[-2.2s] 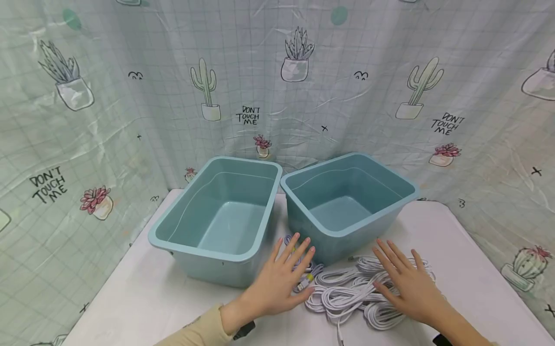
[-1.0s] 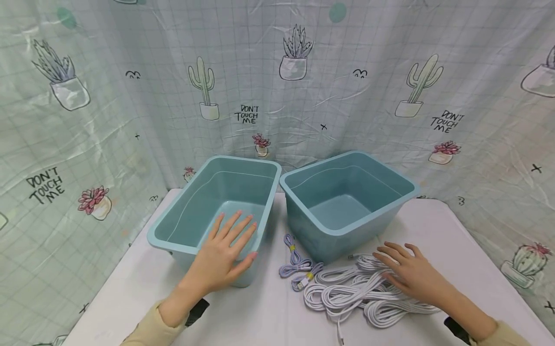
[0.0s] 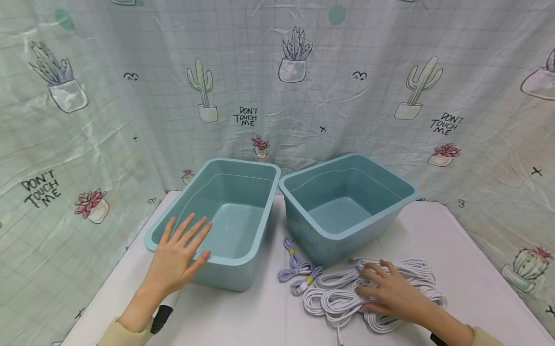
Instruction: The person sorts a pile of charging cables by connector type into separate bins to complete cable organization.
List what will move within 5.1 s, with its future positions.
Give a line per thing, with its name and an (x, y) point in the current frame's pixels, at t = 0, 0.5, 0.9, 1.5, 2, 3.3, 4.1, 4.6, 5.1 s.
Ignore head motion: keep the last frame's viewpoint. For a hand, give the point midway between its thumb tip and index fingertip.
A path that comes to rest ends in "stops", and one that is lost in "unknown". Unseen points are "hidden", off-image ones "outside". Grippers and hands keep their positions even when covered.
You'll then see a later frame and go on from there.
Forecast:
coiled white cable with dangling plug: (357, 296) (357, 296) (359, 297) (361, 294) (365, 286) (387, 242) (377, 202) (366, 182) (355, 174)
right hand: (358, 302) (356, 302) (358, 303) (361, 297) (365, 290) (393, 243) (383, 202) (367, 181) (357, 175)

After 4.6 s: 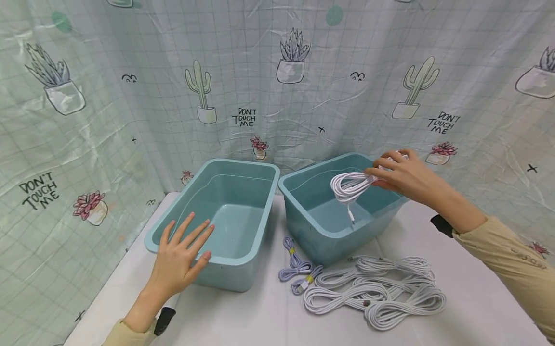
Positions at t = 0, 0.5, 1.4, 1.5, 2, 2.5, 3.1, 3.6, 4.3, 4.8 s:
coiled white cable with dangling plug: (365, 181) (354, 173) (343, 175) (342, 177) (336, 188) (328, 210) stops
right hand: (366, 180) (356, 175) (341, 176) (340, 178) (340, 181) (348, 181) (360, 188) (377, 202) (390, 228) (385, 251)

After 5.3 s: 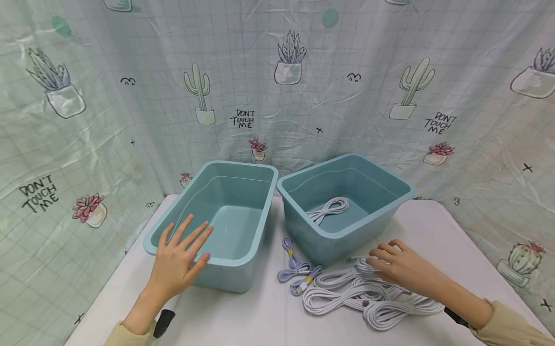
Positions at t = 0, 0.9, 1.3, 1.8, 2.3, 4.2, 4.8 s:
right hand: (368, 270) (342, 295) (339, 299) (335, 295) (335, 293) (334, 286) (330, 290)

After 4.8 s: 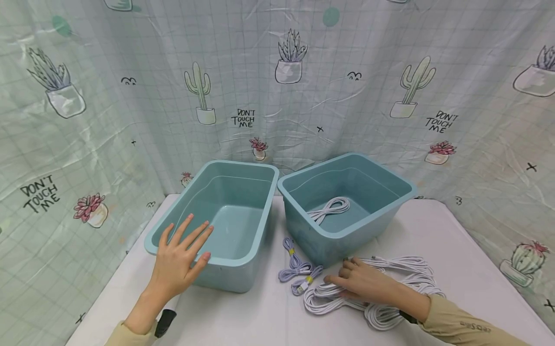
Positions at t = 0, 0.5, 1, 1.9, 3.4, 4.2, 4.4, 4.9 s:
coiled white cable: (356, 277) (356, 277) (359, 275) (376, 267) (396, 218) (377, 190) (373, 187) (362, 180)
right hand: (331, 290) (329, 287) (332, 284) (355, 273) (377, 224) (360, 196) (356, 191) (346, 186)

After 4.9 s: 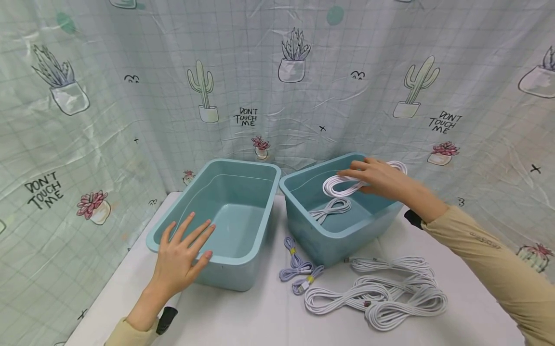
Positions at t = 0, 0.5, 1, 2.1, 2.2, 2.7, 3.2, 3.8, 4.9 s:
coiled white cable: (364, 180) (357, 175) (352, 176) (345, 224) stops
right hand: (348, 186) (340, 182) (335, 184) (353, 188) (356, 189) (369, 203) (385, 229) (371, 258) (345, 301)

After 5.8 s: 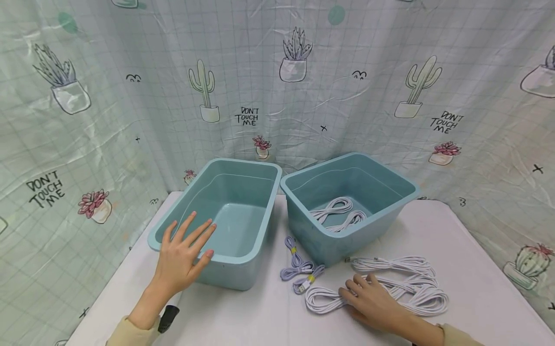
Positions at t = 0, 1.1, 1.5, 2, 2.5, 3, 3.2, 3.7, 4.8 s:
coiled white cable: (348, 296) (348, 293) (350, 287) (350, 282) (347, 275) (346, 269) (348, 265) (355, 255) (371, 213)
coiled white cable with gold plug: (408, 308) (408, 308) (409, 307) (411, 305) (408, 309) (411, 329) stops
right hand: (343, 303) (343, 300) (341, 291) (343, 287) (343, 278) (342, 272) (344, 269) (353, 259) (369, 219)

